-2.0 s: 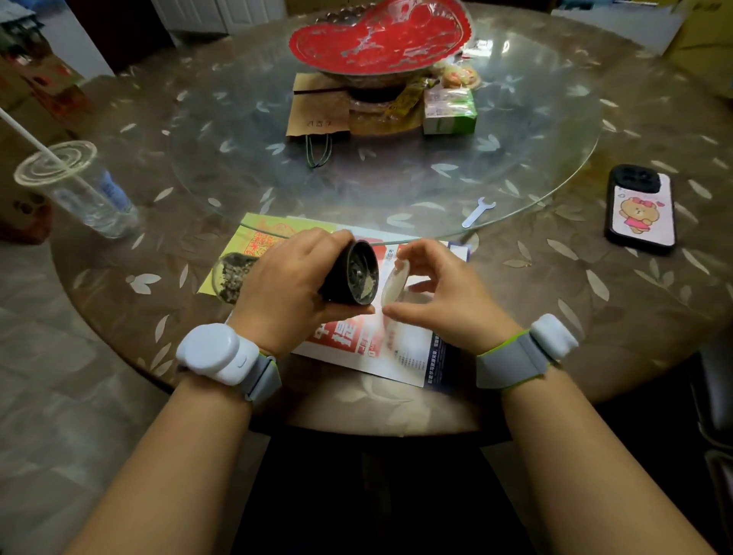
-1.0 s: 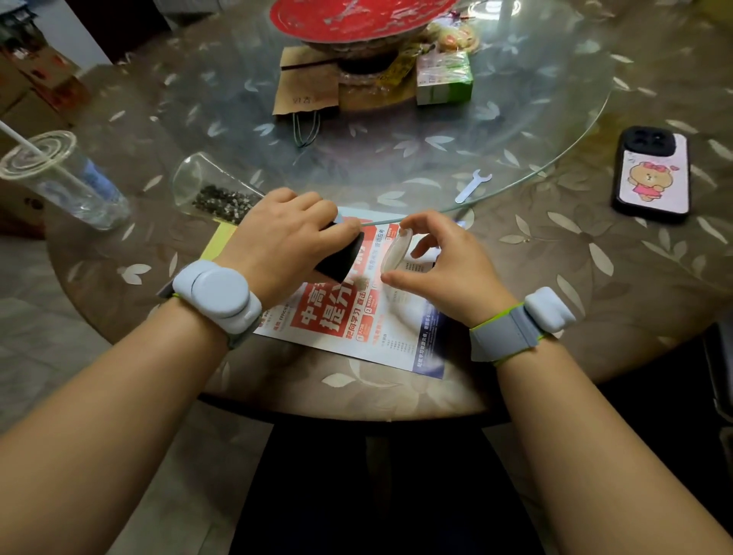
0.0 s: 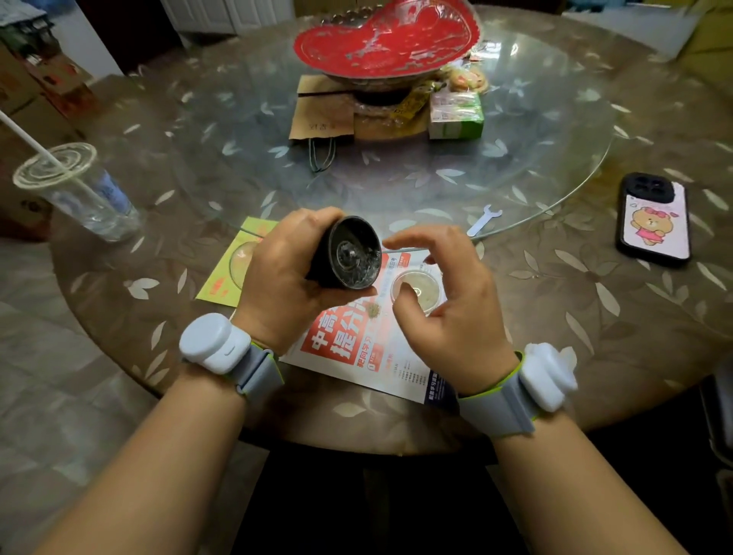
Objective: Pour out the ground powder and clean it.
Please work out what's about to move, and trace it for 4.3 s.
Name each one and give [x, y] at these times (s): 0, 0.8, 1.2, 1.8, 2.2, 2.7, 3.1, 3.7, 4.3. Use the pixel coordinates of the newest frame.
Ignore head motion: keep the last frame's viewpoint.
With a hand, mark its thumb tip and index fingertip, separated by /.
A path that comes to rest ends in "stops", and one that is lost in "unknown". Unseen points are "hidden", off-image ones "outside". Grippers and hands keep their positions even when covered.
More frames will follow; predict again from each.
glass pepper grinder with black top: [326, 254] [271, 254] [281, 251] [317, 239] [311, 249] [314, 263] stops
small silver wrench: [483, 221] [483, 221] [483, 221] [451, 221] [420, 222] [359, 223] [332, 220] [312, 219] [320, 223]
left hand: [375, 281]/[344, 221] [335, 273]/[358, 258] [342, 280]/[336, 223] [367, 268]/[340, 207] [363, 269]/[323, 215] [363, 285]/[325, 224] [358, 289]/[334, 221] [357, 288]/[335, 216] [358, 288]/[336, 222]
right hand: [409, 285]/[395, 240] [426, 286]/[415, 257] [417, 288]/[404, 260] [492, 246]/[470, 235] [486, 242]/[479, 241] [392, 202]/[395, 185] [345, 188]/[335, 173] [312, 187]/[297, 166] [330, 191]/[322, 173]

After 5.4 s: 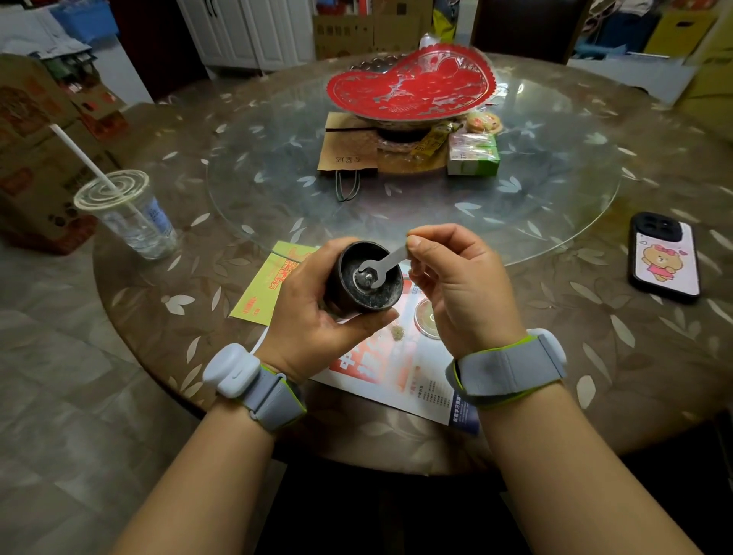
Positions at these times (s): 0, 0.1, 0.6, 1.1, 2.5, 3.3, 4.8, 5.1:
glass pepper grinder with black top: [357, 284] [355, 282] [357, 282] [349, 271] [356, 275] [340, 280] [393, 276] [420, 249]
clear round grinder lid: [427, 318] [427, 318] [427, 318] [427, 318] [447, 315] [386, 267] [435, 298] [445, 308]
small silver wrench: [388, 262] [389, 264] [394, 272] [476, 233] [481, 255] stops
left hand: [395, 303]/[372, 246] [394, 300]/[371, 244] [394, 301]/[369, 244] [388, 289]/[358, 233] [397, 295]/[366, 238] [393, 293]/[370, 238] [432, 307]/[408, 242] [420, 306]/[426, 234]
right hand: [404, 243]/[409, 236] [407, 249]/[413, 244] [416, 262]/[426, 260] [485, 237]/[492, 234] [427, 328]/[437, 283] [375, 287]/[402, 237] [424, 247]/[386, 278] [423, 232]/[393, 240]

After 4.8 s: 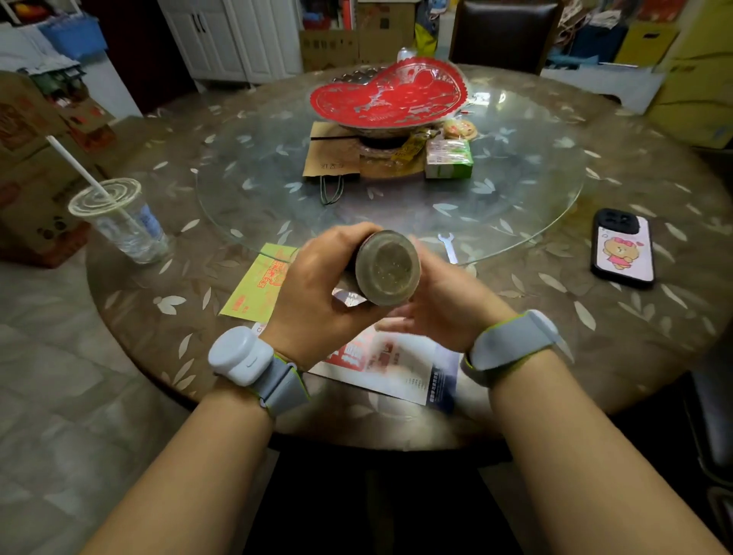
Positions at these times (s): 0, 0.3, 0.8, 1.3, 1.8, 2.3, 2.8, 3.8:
glass pepper grinder with black top: [369, 266] [392, 241] [407, 223] [387, 197] [395, 190] [392, 213] [394, 197] [400, 209]
clear round grinder lid: [388, 268] [396, 276] [392, 300] hidden hidden hidden hidden hidden
left hand: [402, 291]/[380, 233] [393, 292]/[396, 226] [369, 305]/[352, 238] [403, 303]/[390, 258] [409, 261]/[382, 226] [407, 326]/[419, 300] [410, 285]/[394, 235] [408, 342]/[414, 310]
right hand: [397, 240]/[364, 270] [395, 226]/[367, 233] [388, 244]/[414, 202] [354, 232]/[373, 192] [348, 218]/[383, 196] [371, 260]/[355, 220] [354, 225]/[386, 199] [374, 260]/[362, 217]

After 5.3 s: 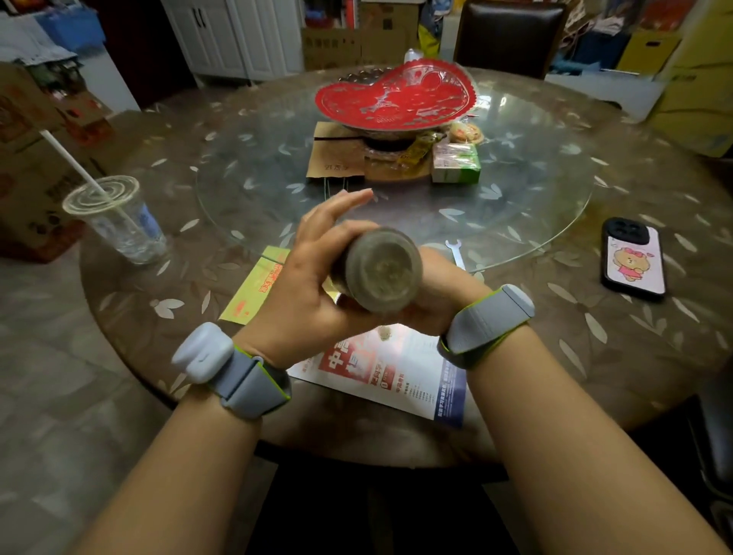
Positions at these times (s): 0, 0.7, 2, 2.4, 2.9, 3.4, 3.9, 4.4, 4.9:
glass pepper grinder with black top: [361, 269] [346, 291] [352, 292] [354, 290] [342, 286] [350, 276] [343, 279] [382, 253] [355, 232]
clear round grinder lid: [384, 271] [371, 268] [403, 265] [438, 295] [453, 288] [456, 289] [458, 288] [451, 266] [410, 261]
left hand: [399, 304]/[389, 234] [370, 307]/[366, 275] [387, 320]/[368, 268] [378, 324]/[368, 267] [391, 319]/[399, 283] [394, 313]/[408, 286] [390, 311]/[404, 283] [409, 277]/[400, 232] [388, 229]/[343, 195]
right hand: [354, 257]/[349, 266] [351, 278]/[369, 263] [410, 254]/[374, 264] [427, 300]/[430, 280] [433, 300]/[444, 275] [437, 302]/[445, 277] [437, 301]/[445, 277] [431, 282]/[446, 248] [403, 276]/[414, 248]

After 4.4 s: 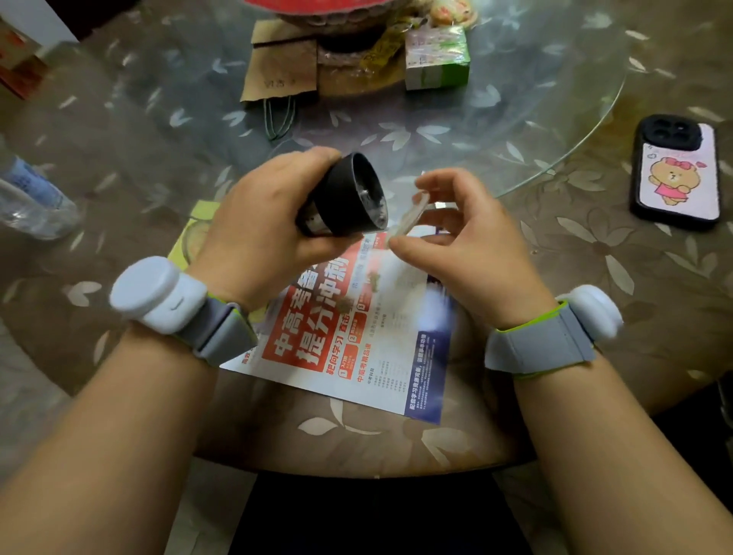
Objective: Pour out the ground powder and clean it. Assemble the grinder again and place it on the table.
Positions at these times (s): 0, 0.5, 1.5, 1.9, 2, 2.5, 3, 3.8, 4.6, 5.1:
glass pepper grinder with black top: [321, 204] [272, 177] [290, 171] [288, 168] [287, 168] [282, 169] [289, 172] [290, 175] [290, 175] [268, 177]
clear round grinder lid: [410, 217] [373, 209] stops
left hand: [361, 234]/[345, 170] [317, 167]/[245, 120] [321, 160]/[255, 125] [323, 165]/[255, 119] [320, 161]/[253, 114] [319, 166]/[247, 120] [325, 173]/[258, 125] [328, 178]/[257, 125] [332, 182]/[267, 131] [307, 177]/[240, 131]
right hand: [392, 239]/[412, 187] [364, 229]/[377, 188] [385, 298]/[383, 274] [350, 328]/[346, 298] [350, 332]/[345, 301] [351, 329]/[355, 296] [355, 324]/[360, 294] [372, 310]/[381, 275] [343, 263]/[357, 263] [340, 263]/[353, 271]

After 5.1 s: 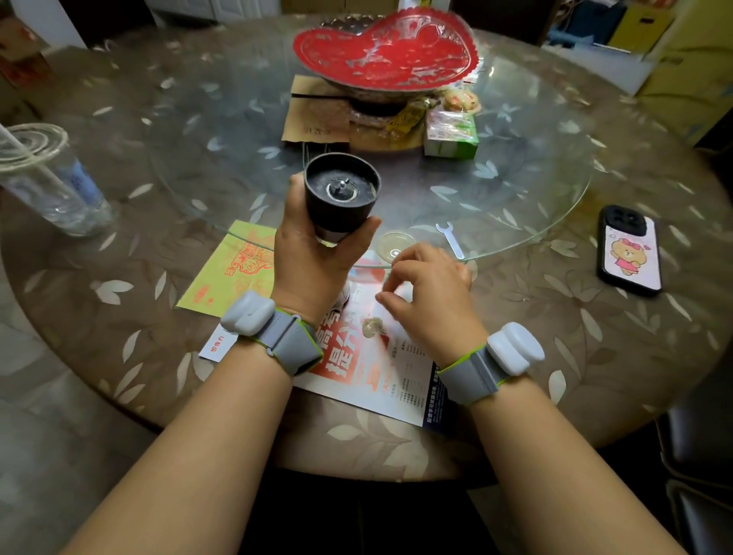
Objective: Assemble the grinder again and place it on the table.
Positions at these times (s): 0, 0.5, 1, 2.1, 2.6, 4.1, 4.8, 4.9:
glass pepper grinder with black top: [339, 212] [346, 216] [360, 224] [376, 228] [382, 233] [368, 226] [377, 228] [375, 226]
small silver wrench: [450, 239] [450, 239] [450, 239] [449, 239] [480, 196] [407, 211] [467, 230] [464, 257]
left hand: [371, 217]/[322, 173] [379, 223]/[332, 179] [391, 231]/[344, 182] [404, 241]/[366, 189] [414, 246]/[377, 190] [399, 236]/[360, 186] [407, 239]/[367, 185] [406, 239]/[367, 185]
right hand: [374, 289]/[385, 297] [378, 289]/[388, 297] [419, 275]/[420, 251] [470, 285]/[465, 281] [476, 196]/[475, 184] [436, 216]/[430, 217] [484, 238]/[485, 234] [479, 243]/[481, 238]

